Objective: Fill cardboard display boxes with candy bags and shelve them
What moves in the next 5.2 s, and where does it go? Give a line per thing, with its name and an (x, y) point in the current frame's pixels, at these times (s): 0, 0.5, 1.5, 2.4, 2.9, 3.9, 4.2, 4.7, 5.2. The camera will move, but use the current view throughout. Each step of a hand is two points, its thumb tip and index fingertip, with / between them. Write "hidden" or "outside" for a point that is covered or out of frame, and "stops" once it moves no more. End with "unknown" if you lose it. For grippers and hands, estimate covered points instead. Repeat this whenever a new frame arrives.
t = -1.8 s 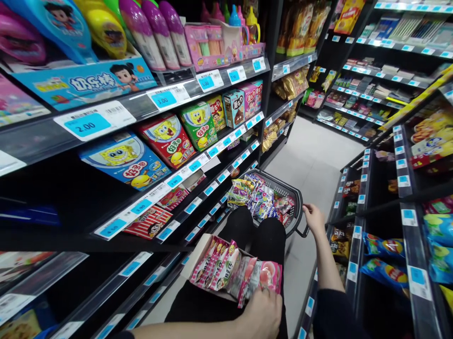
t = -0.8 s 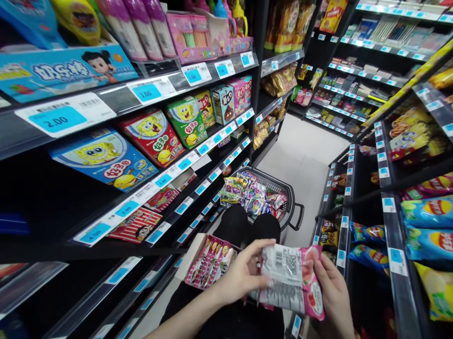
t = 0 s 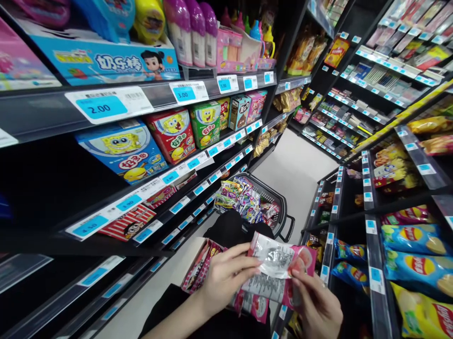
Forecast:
pink peach gummy candy bag: (280, 270) (277, 277) (276, 281) (291, 280) (275, 270) (269, 273) (266, 271) (262, 273) (273, 269)
left hand: (257, 266)/(262, 263) (257, 280)/(264, 253) (259, 272)/(263, 266) (256, 272)/(263, 260) (248, 248)/(231, 266) (245, 249)/(240, 247) (248, 248)/(246, 250) (233, 258)/(240, 260) (256, 276)/(257, 240)
right hand: (293, 281)/(291, 275) (299, 273)/(297, 277) (300, 270)/(298, 278) (337, 286)/(309, 266) (295, 277)/(287, 278) (300, 293)/(293, 267) (294, 272)/(303, 254) (305, 309)/(294, 290) (296, 276)/(294, 270)

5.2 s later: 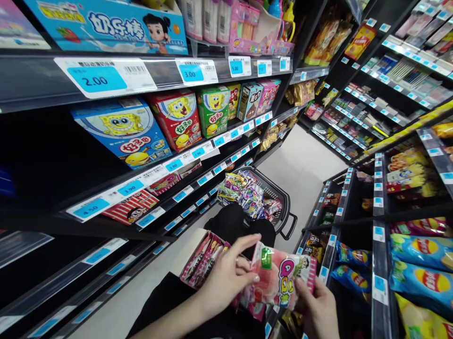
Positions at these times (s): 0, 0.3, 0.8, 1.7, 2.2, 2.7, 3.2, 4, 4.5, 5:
pink peach gummy candy bag: (278, 278) (305, 248) (274, 210) stops
pink peach gummy candy bag: (253, 305) (250, 282) (247, 280) (279, 281) (274, 282) (283, 284) (282, 287) (284, 312) (282, 277) (281, 281)
left hand: (255, 276)/(259, 238) (240, 302)/(249, 271) (240, 281)/(239, 289) (263, 284)/(272, 249) (255, 286)/(262, 251) (262, 271)/(266, 271) (258, 256)/(257, 269) (253, 266)/(258, 275) (250, 254)/(238, 273) (259, 253)/(242, 267)
right hand: (297, 279)/(295, 272) (308, 246)/(308, 251) (277, 231)/(274, 239) (300, 272)/(292, 260) (288, 299)/(295, 271) (303, 295)/(297, 293) (308, 284)/(303, 282) (330, 311)/(318, 319) (301, 289)/(296, 296) (313, 288)/(302, 279)

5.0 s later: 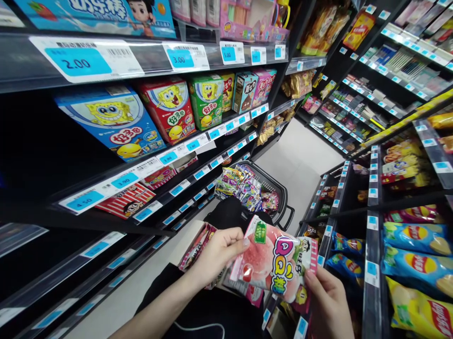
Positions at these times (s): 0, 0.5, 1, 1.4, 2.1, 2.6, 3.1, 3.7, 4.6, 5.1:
pink peach gummy candy bag: (273, 263) (280, 263) (276, 275) (278, 273) (284, 284) (282, 269) (306, 265) (271, 202) stops
pink peach gummy candy bag: (246, 291) (246, 291) (246, 291) (246, 291) (246, 291) (246, 291) (251, 267) (241, 267) (282, 294) (276, 278)
left hand: (253, 240)/(237, 254) (255, 253)/(248, 261) (235, 255)/(254, 250) (260, 260)/(252, 256) (249, 268)/(255, 273) (260, 261)/(252, 233) (262, 284)/(269, 269) (253, 298)/(257, 287) (261, 286)/(261, 240) (262, 285)/(265, 256)
right hand: (305, 271)/(296, 263) (303, 278)/(298, 288) (315, 294)/(310, 280) (300, 273)/(320, 260) (309, 299)/(303, 292) (313, 284)/(325, 265) (317, 270)/(318, 271) (282, 216)/(281, 218) (302, 271)/(295, 275) (294, 289)/(299, 268)

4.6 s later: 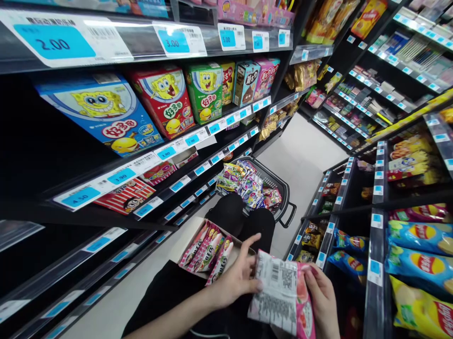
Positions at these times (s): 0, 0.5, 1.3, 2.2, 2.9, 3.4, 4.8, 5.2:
pink peach gummy candy bag: (283, 296) (277, 279) (288, 276) (279, 285) (288, 274) (275, 277) (277, 279) (284, 285)
left hand: (261, 287)/(262, 238) (263, 286)/(266, 255) (272, 262)/(267, 272) (264, 265)/(265, 248) (253, 251)/(266, 251) (251, 247)/(238, 269) (248, 258)/(245, 267) (243, 261)/(252, 262)
right hand: (304, 271)/(297, 274) (296, 290)/(301, 268) (305, 281)/(301, 288) (304, 276)/(310, 279) (313, 300)/(309, 266) (307, 282)/(300, 289) (300, 285)/(300, 281) (347, 335)/(319, 300)

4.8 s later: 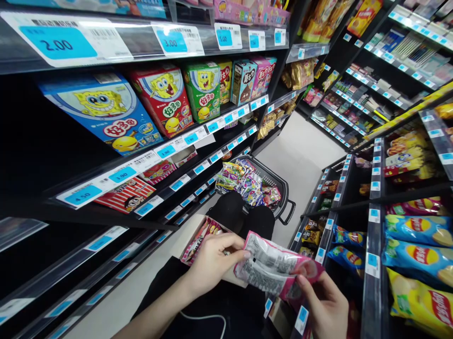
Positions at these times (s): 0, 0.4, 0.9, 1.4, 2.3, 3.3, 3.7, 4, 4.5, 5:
pink peach gummy candy bag: (276, 269) (283, 274) (275, 269) (286, 212) (272, 199) stops
pink peach gummy candy bag: hidden hidden hidden (225, 254) (259, 249) (258, 263) (259, 253) (260, 262) (261, 281) (267, 278)
left hand: (248, 251)/(245, 259) (243, 252)/(252, 254) (255, 257)/(257, 250) (211, 266)/(218, 245) (281, 296)/(295, 280) (248, 262)/(259, 234) (231, 283)/(240, 232) unknown
right hand: (298, 275)/(298, 272) (342, 317)/(316, 287) (296, 272)/(291, 266) (290, 207)/(291, 207) (280, 267)/(282, 242) (265, 269)/(260, 277) unknown

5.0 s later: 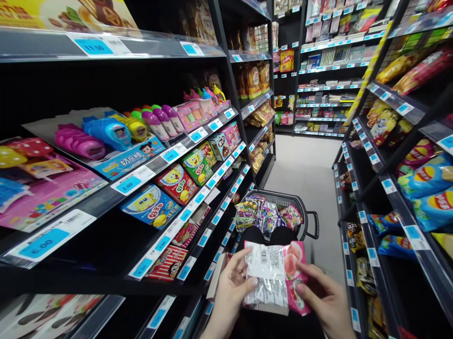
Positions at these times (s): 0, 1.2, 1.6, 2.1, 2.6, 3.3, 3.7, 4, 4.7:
pink peach gummy candy bag: (275, 275) (270, 293) (272, 286) (274, 287) (272, 294) (273, 295) (272, 307) (275, 310) (278, 314)
left hand: (257, 280)/(253, 250) (250, 295)/(247, 299) (246, 272)/(245, 288) (254, 272)/(254, 288) (262, 294)/(260, 289) (260, 286)/(265, 296) (262, 287)/(255, 303) (264, 288)/(256, 297) (259, 299)/(267, 288)
right hand: (295, 285)/(294, 267) (291, 285)/(291, 291) (299, 276)/(297, 286) (298, 278)/(299, 291) (288, 279)/(293, 296) (284, 296)/(286, 307) (284, 296)/(284, 308) (284, 307)/(283, 309) (294, 294)/(300, 308)

